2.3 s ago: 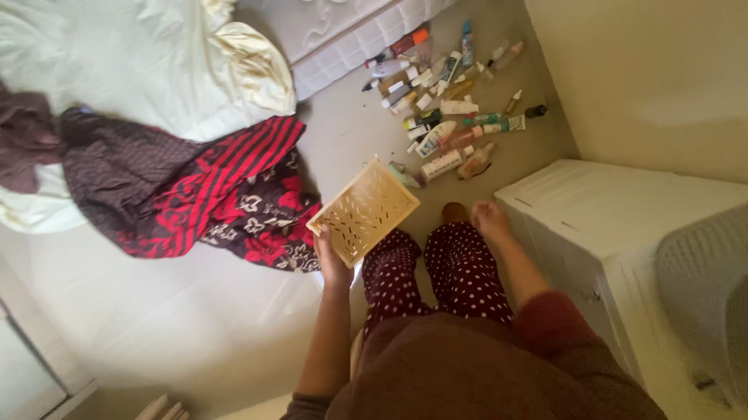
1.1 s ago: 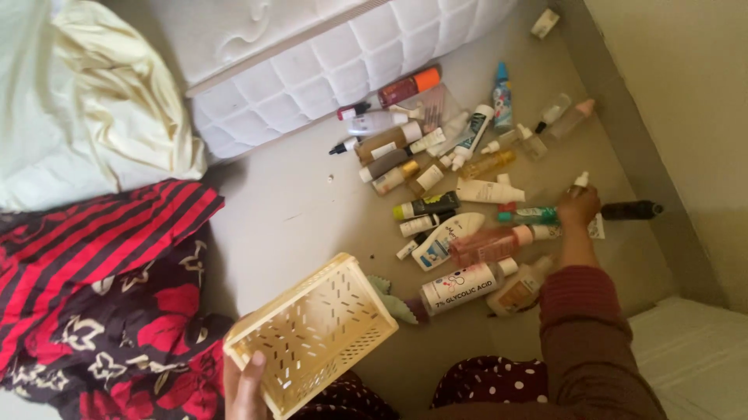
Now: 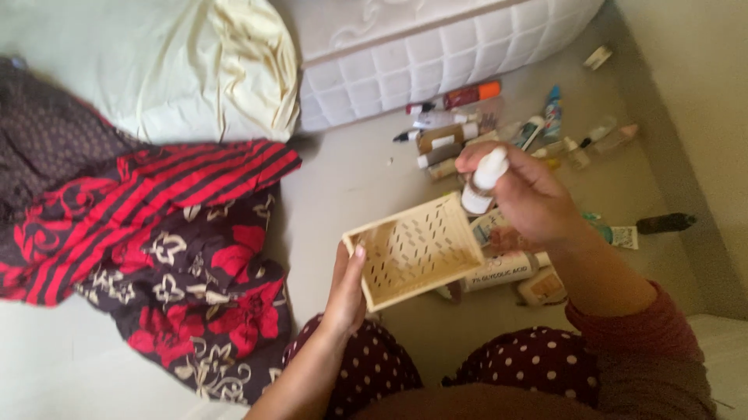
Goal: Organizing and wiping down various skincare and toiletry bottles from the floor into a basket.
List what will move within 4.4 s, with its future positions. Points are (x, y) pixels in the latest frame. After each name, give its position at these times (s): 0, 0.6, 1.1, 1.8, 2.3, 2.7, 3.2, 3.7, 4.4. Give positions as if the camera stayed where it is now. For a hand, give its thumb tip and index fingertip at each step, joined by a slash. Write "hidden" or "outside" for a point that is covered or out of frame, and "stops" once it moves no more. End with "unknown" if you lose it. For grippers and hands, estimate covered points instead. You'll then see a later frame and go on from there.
cream perforated plastic basket: (414, 251) (415, 247) (411, 241) (321, 226) (309, 234) (324, 225) (349, 227) (377, 259) (371, 272)
amber dropper bottle with white cap: (483, 182) (364, 238) (341, 242) (265, 235) (263, 240) (277, 227) (288, 228) (300, 272) (304, 278)
red dropper bottle with black cap: (420, 108) (420, 108) (420, 108) (420, 108) (421, 102) (415, 111) (427, 103) (326, 236) (269, 345)
left hand: (361, 250)/(359, 231) (356, 248)/(371, 227) (342, 247)/(362, 226) (253, 257)/(282, 232) (249, 264)/(271, 240) (261, 251)/(286, 230) (279, 248)/(294, 231) (298, 276)/(314, 248) (300, 279)/(329, 256)
right hand: (500, 179)/(473, 166) (380, 246)/(368, 222) (364, 251)/(347, 220) (444, 86)/(444, 82) (424, 111)/(425, 96) (407, 129)/(408, 120) (422, 116)/(423, 110) (431, 161)/(437, 119) (346, 292)/(331, 267)

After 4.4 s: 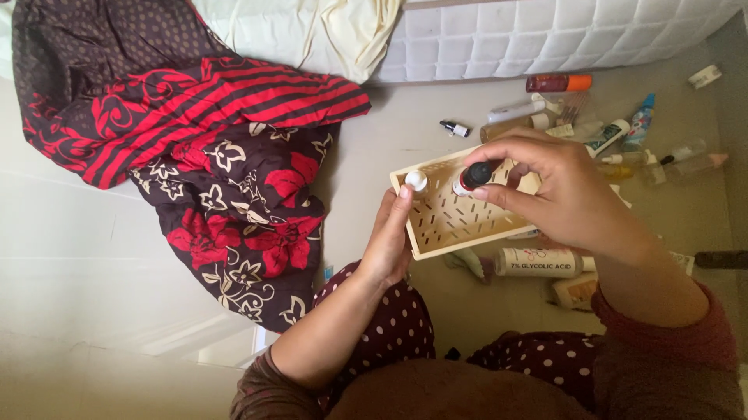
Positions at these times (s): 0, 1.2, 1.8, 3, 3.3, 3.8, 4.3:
cream perforated plastic basket: (467, 202) (470, 185) (465, 186) (431, 163) (442, 168) (453, 170) (478, 167)
amber dropper bottle with white cap: (416, 182) (413, 178) (409, 180) (371, 171) (383, 172) (397, 173) hidden
red dropper bottle with black cap: (472, 178) (433, 201) (414, 211) (385, 200) (388, 200) (385, 204) hidden
light green and purple cloth: (471, 262) (471, 262) (471, 262) (463, 246) (460, 252) (505, 285) (425, 174)
left hand: (401, 188)/(419, 183) (398, 185)/(415, 183) (394, 187)/(412, 188) (359, 183)/(373, 169) (370, 183)/(380, 171) (385, 183)/(391, 174) (405, 190)/(405, 175)
right hand: (475, 194)/(465, 165) (428, 223)/(430, 199) (419, 229)/(417, 198) (469, 265)/(474, 263) (463, 276)/(472, 259) (517, 276)/(510, 270) (418, 248)/(410, 215)

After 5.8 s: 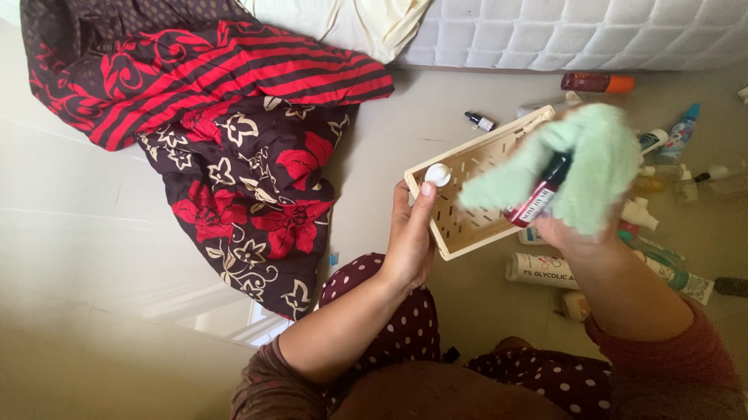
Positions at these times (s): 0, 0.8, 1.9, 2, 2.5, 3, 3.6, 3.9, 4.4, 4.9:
cream perforated plastic basket: (485, 184) (489, 189) (483, 200) (488, 196) (435, 142) (464, 169) (494, 192) (493, 192) (494, 194) (396, 153)
amber dropper bottle with white cap: (438, 176) (450, 184) (452, 187) (453, 188) (388, 163) (423, 185) (440, 200) (433, 186) (430, 188) (328, 174)
red dropper bottle with black cap: (538, 196) (506, 210) (489, 225) (492, 222) (439, 174) (464, 203) (467, 215) (462, 209) (439, 219) (353, 201)
light green and purple cloth: (567, 166) (573, 199) (493, 166) (531, 160) (536, 176) (474, 253) stops
left hand: (427, 184)/(429, 171) (431, 188)/(431, 178) (433, 187)/(433, 175) (433, 188)/(433, 174) (368, 169)/(370, 151) (399, 184)/(395, 161) (417, 186)/(437, 183) (410, 186)/(433, 177) (407, 189)/(430, 184) (312, 185)/(345, 164)
right hand: (579, 130)/(536, 153) (506, 190)/(536, 148) (519, 157)/(500, 143) (564, 146)/(539, 123) (552, 189)/(543, 172) (521, 188)/(522, 174) (477, 230)/(476, 215) (460, 228)/(451, 209) (446, 235)/(452, 209) (575, 63)/(570, 49)

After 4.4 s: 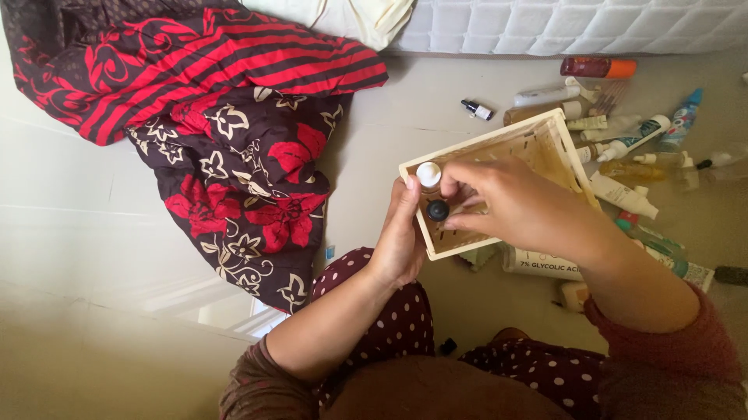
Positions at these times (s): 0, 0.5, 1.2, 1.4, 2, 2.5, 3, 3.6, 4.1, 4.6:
cream perforated plastic basket: (497, 181) (393, 140) (355, 150) (361, 145) (441, 168) (514, 171) (442, 137) (430, 134) (433, 130) (434, 129)
amber dropper bottle with white cap: (429, 176) (322, 164) (297, 165) (303, 159) (375, 172) (449, 162) (375, 147) (362, 150) stops
red dropper bottle with black cap: (438, 210) (349, 192) (323, 185) (328, 182) (394, 204) (459, 197) (395, 178) (381, 178) (382, 173) (384, 172)
dark dropper bottle with white label: (478, 110) (478, 110) (475, 89) (474, 93) outside (630, 193) (510, 236) hidden hidden hidden
light green and purple cloth: (482, 255) (482, 255) (482, 255) (482, 255) (482, 255) (482, 255) (482, 255) (453, 230) (455, 236) hidden
left hand: (404, 178)/(429, 171) (306, 177)/(340, 153) (274, 175)/(307, 156) (279, 169)/(309, 150) (355, 181)/(385, 157) (432, 167)/(449, 158) (361, 160)/(378, 136) (344, 157)/(374, 141) (340, 154)/(371, 136) (343, 152)/(373, 135)
right hand: (446, 226)/(452, 199) (585, 35)/(580, 19) (483, 109)/(486, 102) (473, 118)/(486, 104) (579, 69)/(589, 48) (571, 187)/(565, 152) (501, 248)/(482, 234) (434, 215)/(433, 199) (467, 241)/(468, 236) (445, 203)/(440, 179)

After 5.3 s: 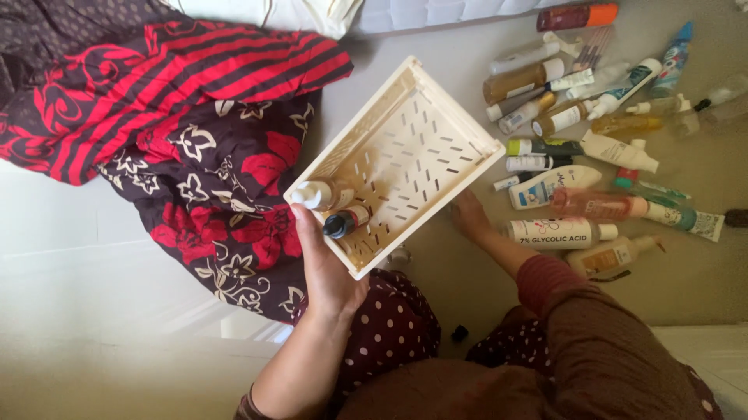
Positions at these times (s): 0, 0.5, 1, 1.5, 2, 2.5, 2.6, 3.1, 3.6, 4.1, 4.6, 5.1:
cream perforated plastic basket: (395, 167) (386, 165) (393, 165) (392, 166) (395, 165) (407, 153) (404, 153) (433, 161) (457, 171) (464, 168) (415, 165) (358, 165)
amber dropper bottle with white cap: (319, 195) (313, 195) (320, 196) (319, 195) (326, 188) (328, 177) (327, 180) (358, 172) (386, 177) (390, 177) (335, 184) (295, 193)
red dropper bottle with black cap: (347, 219) (340, 220) (346, 220) (344, 221) (348, 216) (352, 207) (351, 208) (377, 206) (397, 213) (401, 213) (353, 217) (317, 216)
dark dropper bottle with white label: hidden hidden hidden hidden (481, 178) (508, 158) (515, 153) (600, 173) (415, 260) (405, 258) (375, 240) (332, 239)
light green and purple cloth: hidden hidden hidden hidden (482, 210) (472, 187) stops
left hand: (291, 214)/(334, 174) (284, 215)/(330, 174) (291, 214)/(334, 174) (291, 218)/(333, 179) (303, 204)/(333, 171) (299, 195)/(338, 159) (299, 197)/(340, 161) (333, 190)/(355, 157) (358, 192)/(389, 174) (364, 194)/(391, 173) (322, 197)/(356, 193) (263, 206)/(297, 183)
right hand: (449, 201)/(446, 185) (448, 151)/(443, 145) (454, 146)/(448, 143) (434, 186)/(433, 172) (461, 195)/(476, 168) (478, 166)/(476, 156) (514, 133)/(508, 148) (649, 173)/(618, 161) (428, 266)/(414, 237) (410, 276)/(394, 238) (675, 37)/(668, 45) (617, 130)/(621, 131)

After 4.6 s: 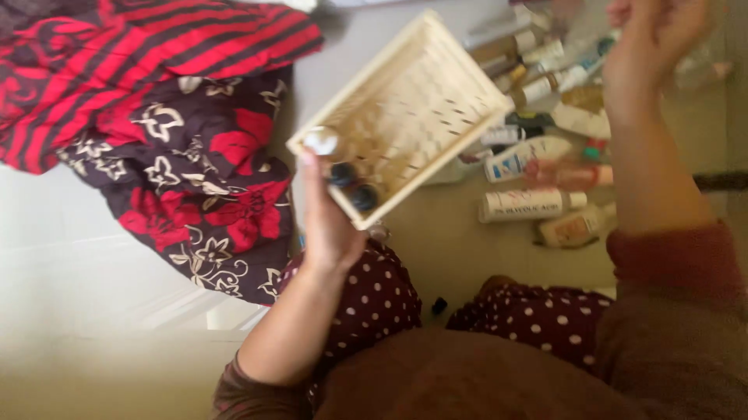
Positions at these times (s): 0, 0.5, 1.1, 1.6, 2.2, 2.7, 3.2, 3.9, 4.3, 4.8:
cream perforated plastic basket: (401, 119) (344, 123) (296, 166) (280, 203) (374, 148) (498, 127) (516, 143) (511, 129) (396, 107) (383, 162)
amber dropper bottle with white cap: (323, 141) (282, 151) (248, 185) (222, 220) (314, 155) (424, 122) (447, 123) (445, 121) (335, 108) (355, 164)
red dropper bottle with black cap: (342, 175) (306, 175) (270, 210) (243, 248) (331, 185) (431, 157) (451, 160) (449, 159) (345, 143) (357, 180)
dark dropper bottle with white label: (365, 197) (322, 198) (289, 233) (268, 270) (351, 210) (444, 184) (461, 189) (462, 187) (359, 166) (369, 193)
clear dropper bottle with white cap: (608, 59) (608, 59) (608, 59) (688, 1) outside hidden outside (639, 108) (601, 66) (559, 19)
left hand: (309, 154)/(344, 151) (251, 162)/(284, 142) (206, 228)/(248, 190) (174, 233)/(200, 212) (274, 166)/(314, 155) (401, 129)/(431, 132) (429, 130)/(447, 126) (425, 126)/(442, 119) (319, 114)/(353, 115) (347, 166)/(361, 164)
right hand: outside (592, 95)/(595, 96) (599, 61)/(605, 50) (608, 46)/(615, 33) (635, 32)/(651, 30) outside (598, 73)/(597, 41) (528, 127)/(562, 84) unknown

